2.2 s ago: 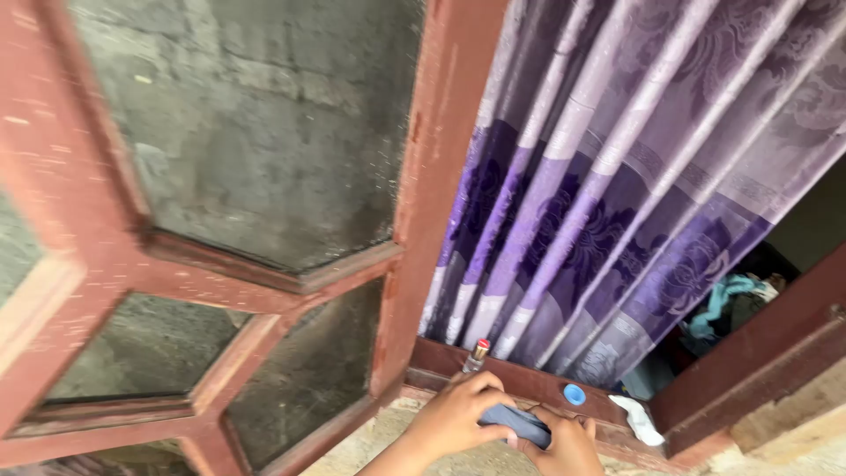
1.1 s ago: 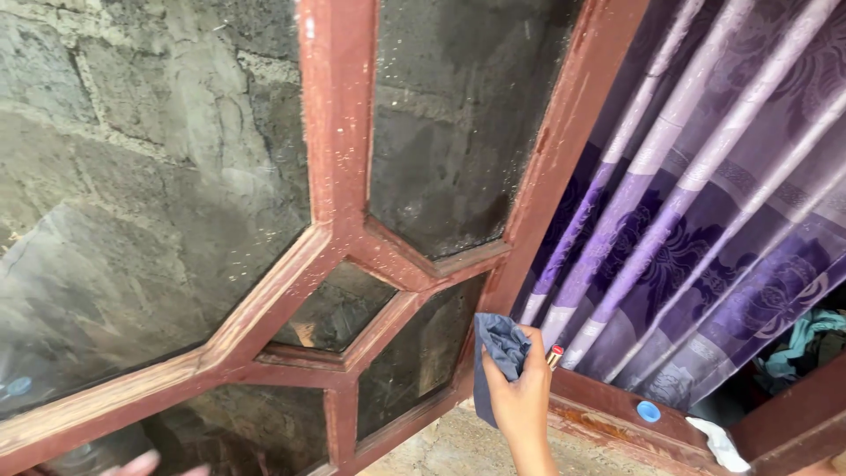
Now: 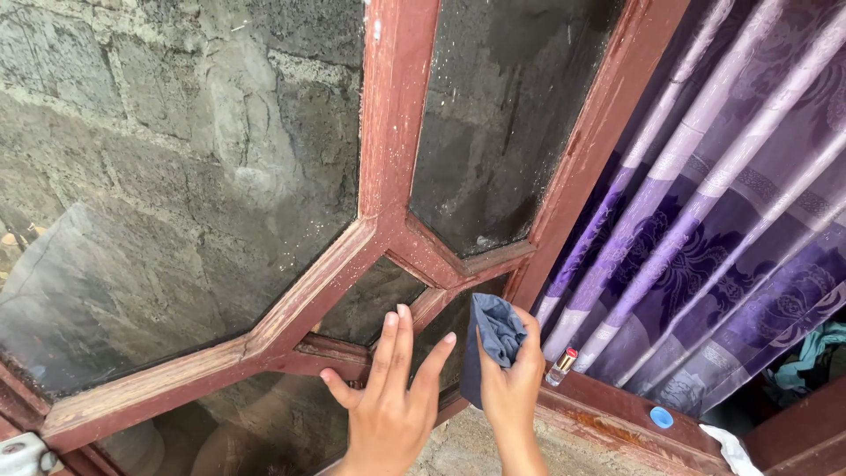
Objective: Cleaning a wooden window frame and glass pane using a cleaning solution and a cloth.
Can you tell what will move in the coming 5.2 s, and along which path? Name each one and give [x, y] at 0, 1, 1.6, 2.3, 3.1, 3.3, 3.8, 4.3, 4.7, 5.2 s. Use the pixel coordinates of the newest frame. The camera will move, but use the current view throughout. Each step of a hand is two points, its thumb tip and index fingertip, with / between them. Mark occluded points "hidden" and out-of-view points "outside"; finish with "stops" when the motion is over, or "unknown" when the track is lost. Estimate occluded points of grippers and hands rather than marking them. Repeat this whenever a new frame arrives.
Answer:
blue-grey cloth: [493, 338] [510, 340] [507, 315] [489, 298] [485, 305] [487, 310] [486, 314] [493, 315] [504, 333] [506, 358]
left hand: [429, 364]/[445, 331] [443, 332]/[432, 306] [433, 329]/[441, 308] [424, 339]/[438, 314] [435, 332]/[446, 314] [425, 336]/[443, 319] [423, 334]/[448, 322] [427, 341]/[455, 328] [458, 357]/[471, 348] [454, 389]/[469, 368]
right hand: [480, 330]/[502, 311] [496, 335]/[512, 312] [495, 307]/[522, 284] [489, 294]/[502, 268] [491, 314]/[489, 281] [492, 320]/[492, 289] [489, 320]/[491, 291] [497, 321]/[497, 289] [503, 334]/[507, 308] [502, 361]/[511, 336]

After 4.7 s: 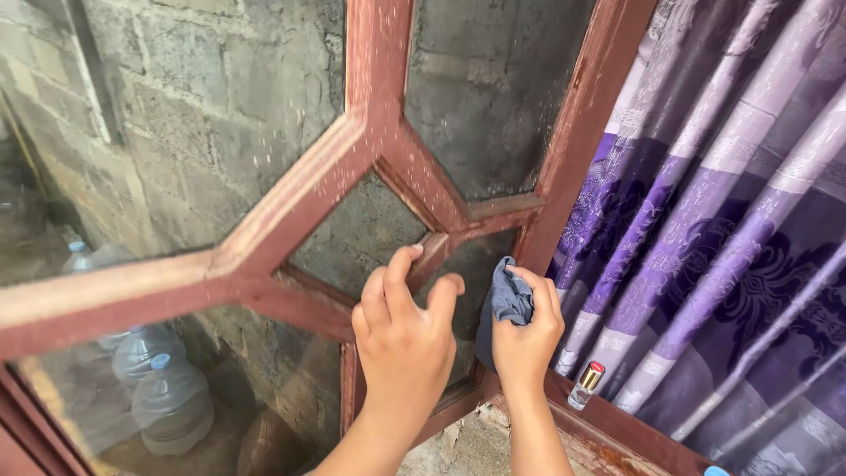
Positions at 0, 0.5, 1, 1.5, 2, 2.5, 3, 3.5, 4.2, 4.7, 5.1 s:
blue-grey cloth: [508, 299] [504, 325] [509, 353] [499, 354] [484, 352] [492, 355] [492, 355] [493, 345] [493, 360] [491, 368] [500, 391]
left hand: [435, 296]/[449, 287] [426, 332]/[443, 307] [386, 380]/[363, 375] [384, 379]/[365, 370] [383, 382]/[365, 371] [378, 386]/[363, 377] [378, 388]/[351, 383] [387, 385]/[366, 382] [451, 427]/[462, 403] [450, 429]/[471, 397] [465, 423]/[470, 397]
right hand: [507, 302]/[512, 270] [501, 330]/[511, 299] [507, 358]/[514, 325] [497, 359]/[505, 327] [486, 362]/[491, 326] [498, 367]/[502, 329] [500, 368]/[501, 330] [496, 351]/[502, 320] [498, 365]/[503, 339] [495, 375]/[498, 349] [504, 399]/[502, 371]

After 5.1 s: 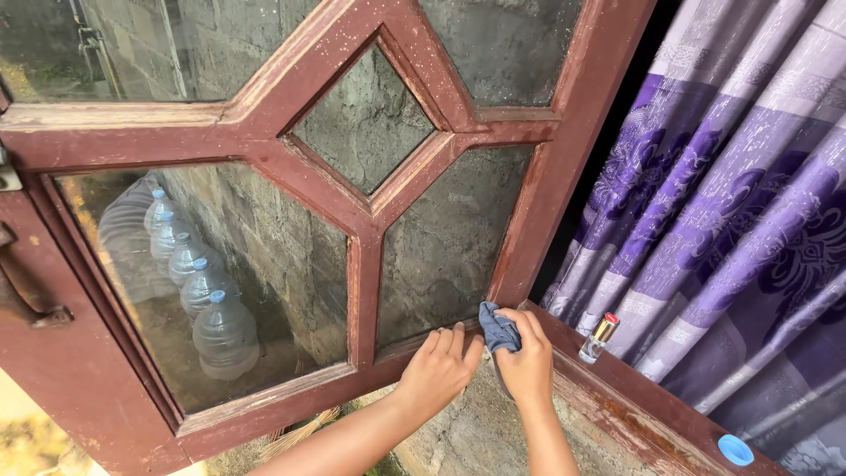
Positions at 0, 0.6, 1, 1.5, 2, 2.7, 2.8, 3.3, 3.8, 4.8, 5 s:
blue-grey cloth: [498, 331] [518, 346] [504, 334] [482, 317] [485, 306] [489, 301] [489, 301] [486, 305] [500, 314] [550, 385] [563, 395]
left hand: [462, 360]/[469, 335] [461, 354]/[467, 327] [471, 319]/[477, 294] [466, 289]/[483, 249] [465, 290]/[481, 246] [464, 296]/[481, 252] [463, 294]/[481, 251] [462, 301]/[477, 257] [482, 310]/[497, 272] [531, 346]/[534, 331] [566, 366]/[543, 360]
right hand: [502, 338]/[502, 310] [519, 352]/[522, 325] [507, 338]/[508, 309] [485, 324]/[486, 296] [488, 310]/[495, 283] [491, 301]/[498, 279] [494, 307]/[499, 279] [490, 306]/[493, 279] [502, 316]/[505, 288] [538, 356]/[542, 340] [562, 365]/[577, 354]

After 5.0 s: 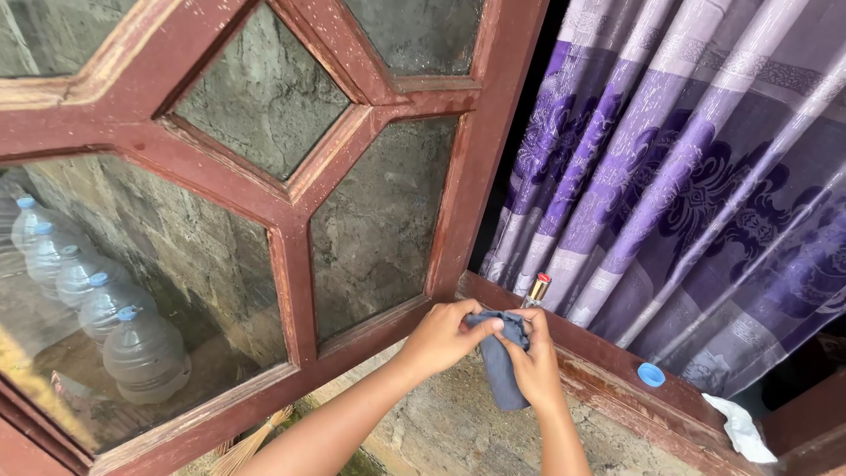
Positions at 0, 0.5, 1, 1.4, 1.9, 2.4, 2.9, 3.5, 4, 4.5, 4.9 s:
blue-grey cloth: [501, 357] [518, 367] [534, 383] [543, 386] [542, 395] [489, 357] [456, 343] [448, 341] [430, 329] [424, 327] [417, 332]
left hand: [500, 329]/[480, 327] [528, 326]/[499, 326] [549, 336]/[532, 336] [541, 338]/[523, 333] [559, 364]/[531, 362] [490, 331]/[462, 332] [455, 321]/[436, 323] [445, 327]/[428, 316] [426, 325]/[410, 309] [415, 337]/[407, 297] [398, 339]/[389, 307]
right hand: [498, 330]/[511, 318] [530, 331]/[528, 338] [519, 370]/[537, 348] [526, 384]/[542, 365] [519, 413]/[540, 372] [473, 361]/[486, 337] [443, 344]/[447, 313] [439, 343]/[445, 321] [427, 327]/[426, 304] [427, 320]/[428, 301] [423, 331]/[424, 307]

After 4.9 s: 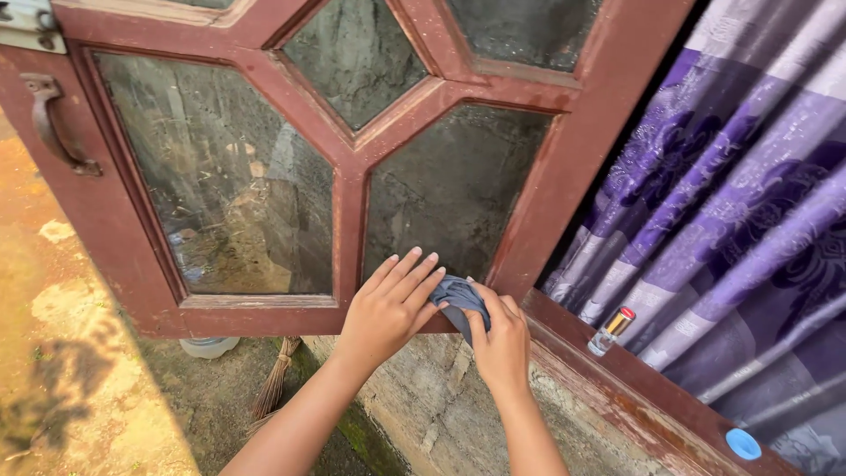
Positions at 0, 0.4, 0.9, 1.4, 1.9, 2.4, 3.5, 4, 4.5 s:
blue-grey cloth: [461, 303] [461, 301] [456, 278] [449, 213] [444, 119] [395, 41] [205, 21] [143, 31] outside
red-brown wooden window sash with glass panes: [356, 58] [356, 58] [356, 58] [356, 58] [356, 58] [356, 58] [362, 56] [351, 76] [343, 81]
left hand: [442, 304]/[439, 271] [434, 304]/[431, 264] [365, 273]/[385, 250] [377, 230]/[393, 210] [347, 99]/[374, 63] [315, 78]/[337, 37] [106, 6]/outside [88, 26]/outside [82, 43]/outside
right hand: [468, 305]/[474, 284] [471, 305]/[479, 278] [467, 284]/[483, 245] [451, 207]/[482, 184] [447, 111]/[490, 79] [406, 65]/[377, 0] [228, 43]/outside [163, 51]/outside outside

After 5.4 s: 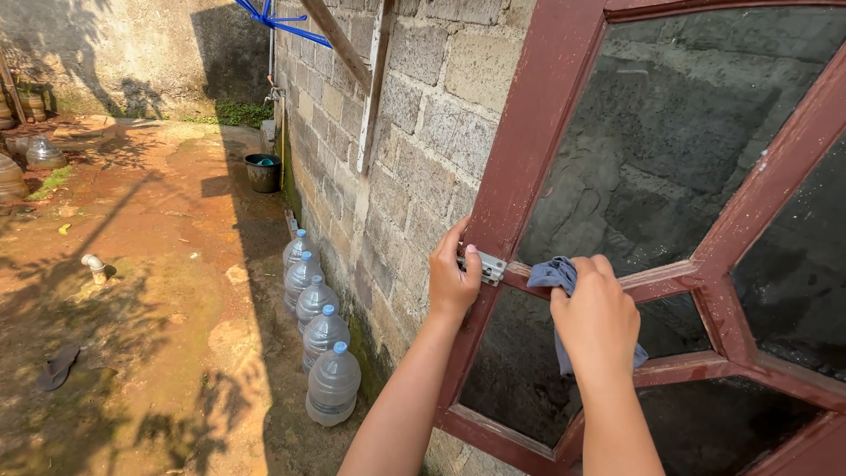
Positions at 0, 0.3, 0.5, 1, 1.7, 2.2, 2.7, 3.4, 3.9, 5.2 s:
blue-grey cloth: [555, 280] [532, 271] [509, 268] [560, 291] [535, 277] [553, 284] [542, 287] [537, 290] [539, 285] [523, 248]
left hand: [471, 245]/[468, 217] [473, 243]/[468, 216] [473, 245]/[468, 215] [477, 254]/[466, 221] [489, 259]/[466, 221] [488, 261]/[466, 228] [489, 261]/[466, 227] [489, 262]/[467, 230] [490, 263]/[467, 231] [483, 267]/[461, 235]
right hand: [556, 288]/[575, 267] [535, 282]/[552, 260] [515, 278]/[529, 258] [565, 298]/[578, 277] [536, 286]/[550, 262] [558, 295]/[571, 268] [555, 301]/[555, 269] [547, 298]/[549, 270] [549, 291]/[554, 266] [524, 251]/[539, 235]

